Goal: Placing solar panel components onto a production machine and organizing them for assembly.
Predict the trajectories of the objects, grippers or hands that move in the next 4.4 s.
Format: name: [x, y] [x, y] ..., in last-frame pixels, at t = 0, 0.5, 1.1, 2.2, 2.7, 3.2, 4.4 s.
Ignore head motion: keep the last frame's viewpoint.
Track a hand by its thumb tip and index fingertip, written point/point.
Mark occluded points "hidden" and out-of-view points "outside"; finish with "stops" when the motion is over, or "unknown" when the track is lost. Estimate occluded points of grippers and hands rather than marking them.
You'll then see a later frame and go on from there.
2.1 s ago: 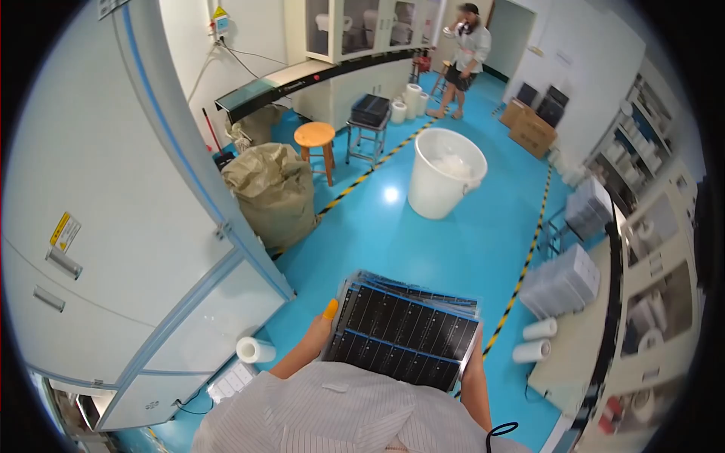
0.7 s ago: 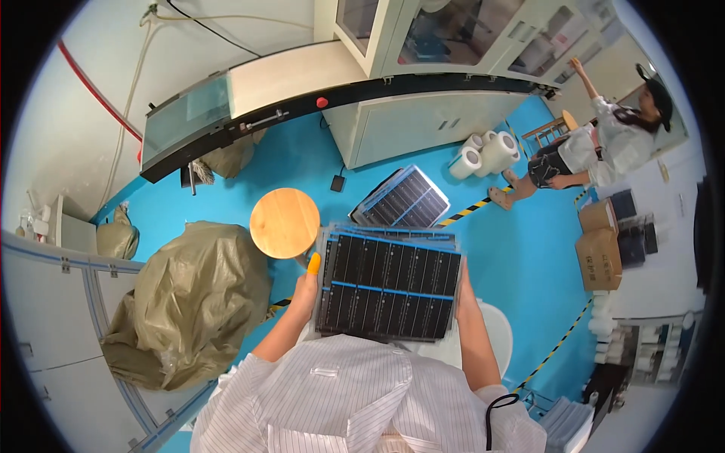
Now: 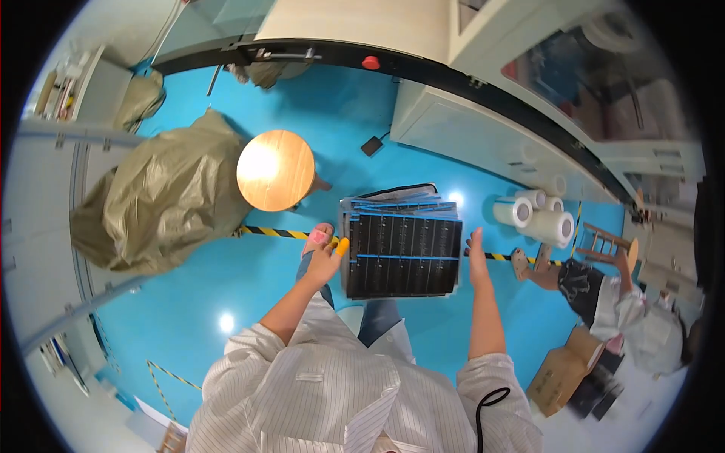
stack of black solar panel sheets: [402, 251] [409, 254] [399, 251] [389, 233] stops
metal stool with black seat: [397, 193] [366, 209] [374, 198] [354, 194] stops
left hand: [341, 242]/[337, 245] [335, 225]/[350, 235] [350, 210]/[358, 219] [311, 216]/[303, 216] [341, 318]/[336, 322] [343, 339]/[341, 341] [253, 348]/[255, 350]
right hand: [476, 229]/[467, 236] [449, 249]/[467, 240] [442, 250]/[456, 250] unknown

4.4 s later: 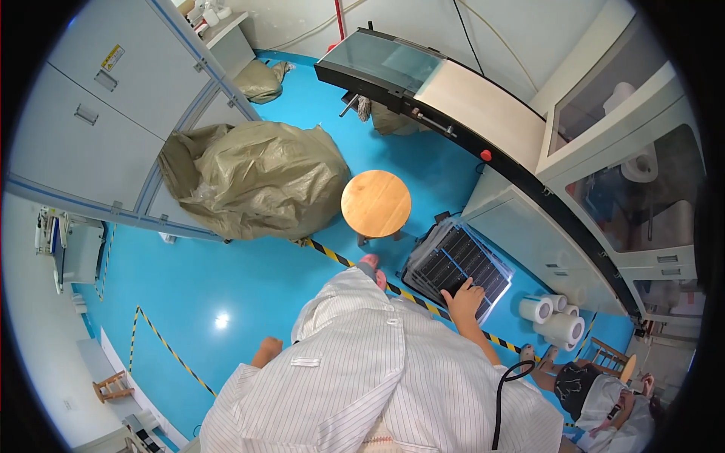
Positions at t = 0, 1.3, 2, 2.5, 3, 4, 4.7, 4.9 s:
black solar panel sheet with blue stripes: hidden hidden hidden hidden hidden hidden [433, 82] [407, 62]
left hand: [283, 336]/[282, 339] [280, 283]/[275, 280] [389, 134]/[395, 133] [355, 220]/[353, 220] [363, 209]/[365, 211] [416, 187]/[422, 190] [397, 73]/[403, 64] [375, 55]/[377, 49]
right hand: [443, 292]/[472, 278] [433, 298]/[468, 279] [431, 307]/[468, 289] [420, 293]/[465, 313] [421, 286]/[467, 302] [463, 225]/[467, 227] [457, 224]/[467, 216] [454, 231]/[466, 225]

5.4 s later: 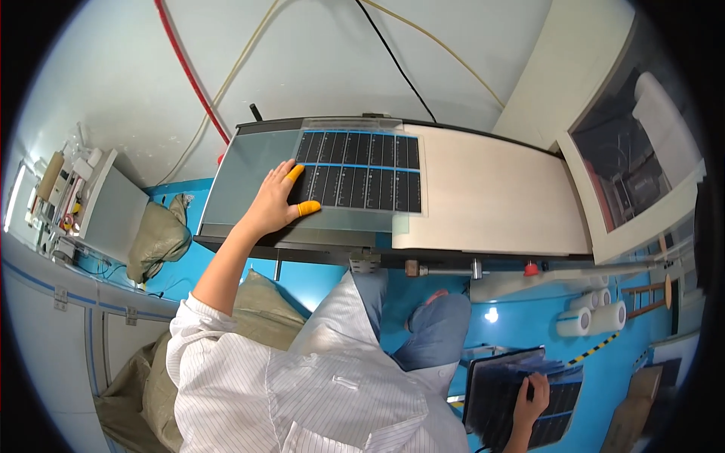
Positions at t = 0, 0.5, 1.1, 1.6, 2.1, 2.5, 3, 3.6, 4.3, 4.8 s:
black solar panel sheet with blue stripes: [358, 170] [377, 165] [445, 166] stops
black solar panel sheet with blue stripes: hidden [545, 420] [541, 381] [459, 249] [316, 167] [330, 167] [331, 167] [327, 169] [333, 160] [318, 162]
left hand: [312, 208]/[298, 169] [330, 195]/[318, 160] [437, 270]/[449, 239] [371, 235]/[374, 214] [253, 171]/[252, 157] [266, 170]/[266, 153] [272, 171]/[266, 154] [289, 204]/[267, 160] [276, 177]/[273, 155] [338, 382]/[368, 361]
right hand: [528, 382]/[532, 380] [563, 369]/[561, 384] [590, 309]/[585, 318] [584, 326]/[589, 314] [530, 333]/[533, 321] [529, 237]/[516, 224] unknown

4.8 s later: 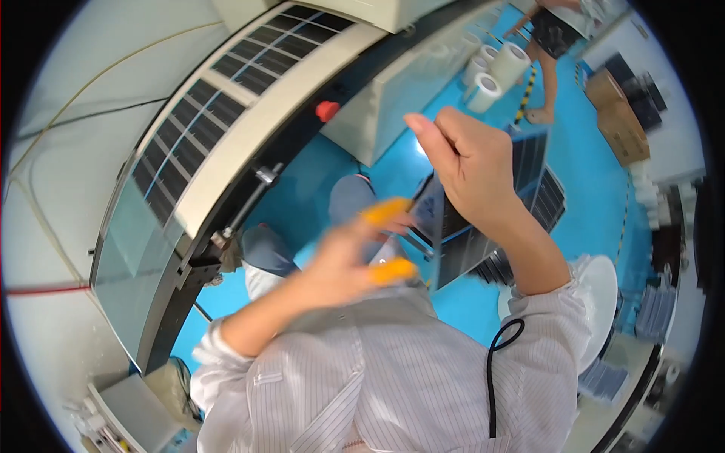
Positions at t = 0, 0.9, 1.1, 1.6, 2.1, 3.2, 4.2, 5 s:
black solar panel sheet with blue stripes: [487, 215] [138, 233] [141, 227] [139, 224] [134, 228] [137, 210] [101, 243] [101, 243]
black solar panel sheet with blue stripes: hidden hidden hidden hidden hidden [404, 299] [151, 285] [111, 296]
left hand: [394, 256]/[392, 210] [118, 279]/[110, 277] [118, 273]/[106, 274] [124, 277]/[108, 269] [140, 278]/[109, 262] [122, 271]/[106, 257] [126, 335]/[113, 319] [99, 337]/[92, 330]
right hand: [412, 132]/[449, 150] [446, 215]/[447, 206] [438, 221]/[438, 216] [417, 238]/[424, 237] [394, 242]/[415, 251] [321, 282]/[324, 268] [270, 285]/[263, 265] [336, 260]/[345, 259]

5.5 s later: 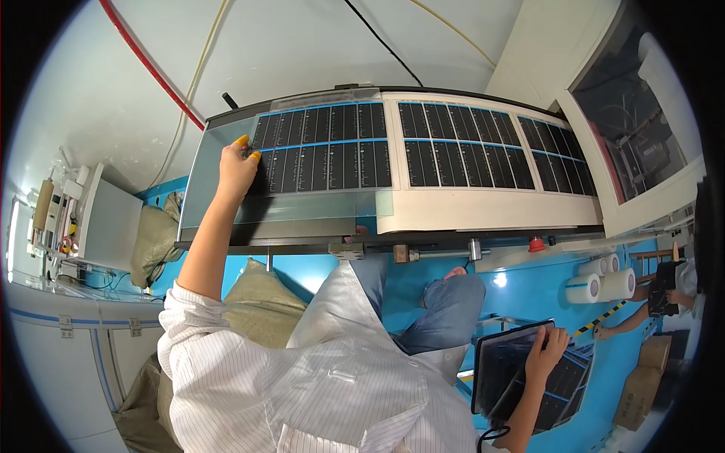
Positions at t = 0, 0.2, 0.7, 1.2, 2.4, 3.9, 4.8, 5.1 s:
black solar panel sheet with blue stripes: [323, 146] [325, 145] [326, 145] [329, 132] stops
black solar panel sheet with blue stripes: hidden hidden [538, 408] [500, 349] [223, 157] [225, 152] [223, 147] [193, 151]
black solar panel sheet with blue stripes: hidden hidden hidden hidden [515, 411] [445, 422] [387, 432] [341, 426]
left hand: [255, 155]/[246, 139] [256, 155]/[249, 139] [256, 157]/[257, 136] [324, 262]/[346, 230] [172, 170]/[168, 157] [168, 172]/[170, 155] [164, 180]/[165, 155] [160, 191]/[159, 164]
right hand: [544, 328]/[547, 334] [541, 331]/[542, 337] [576, 348]/[570, 360] [439, 233]/[456, 254] [577, 351]/[568, 357] [487, 373]/[481, 386] [359, 404]/[364, 423] [222, 374]/[248, 408]

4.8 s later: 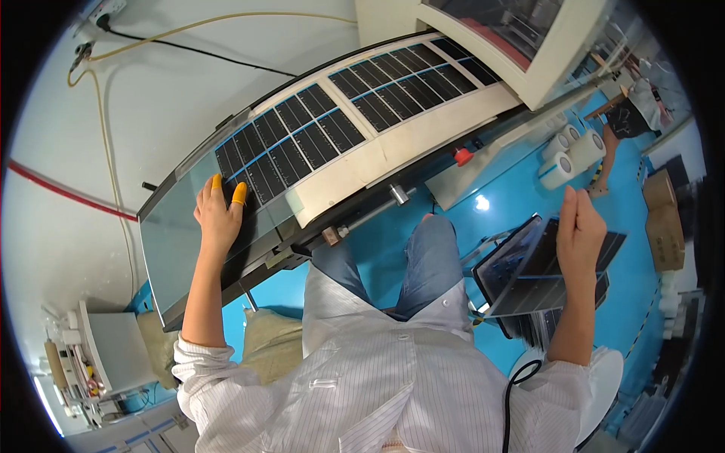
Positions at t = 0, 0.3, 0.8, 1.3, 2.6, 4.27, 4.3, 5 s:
black solar panel sheet with blue stripes: [552, 272] [535, 276] [419, 240] [183, 247] [207, 198] [210, 187] stops
left hand: [230, 201]/[217, 176] [256, 195]/[240, 170] [298, 268]/[298, 245] [147, 286]/[143, 274] [158, 245]/[149, 233] [118, 299]/[114, 288] [120, 296]/[115, 285] [121, 291]/[116, 279]
right hand: [567, 190]/[570, 211] [541, 189]/[551, 215] [526, 207]/[530, 193] [495, 295]/[505, 282] [455, 294]/[460, 286] [402, 338]/[408, 325] [402, 337]/[408, 326] [376, 342]/[382, 344]

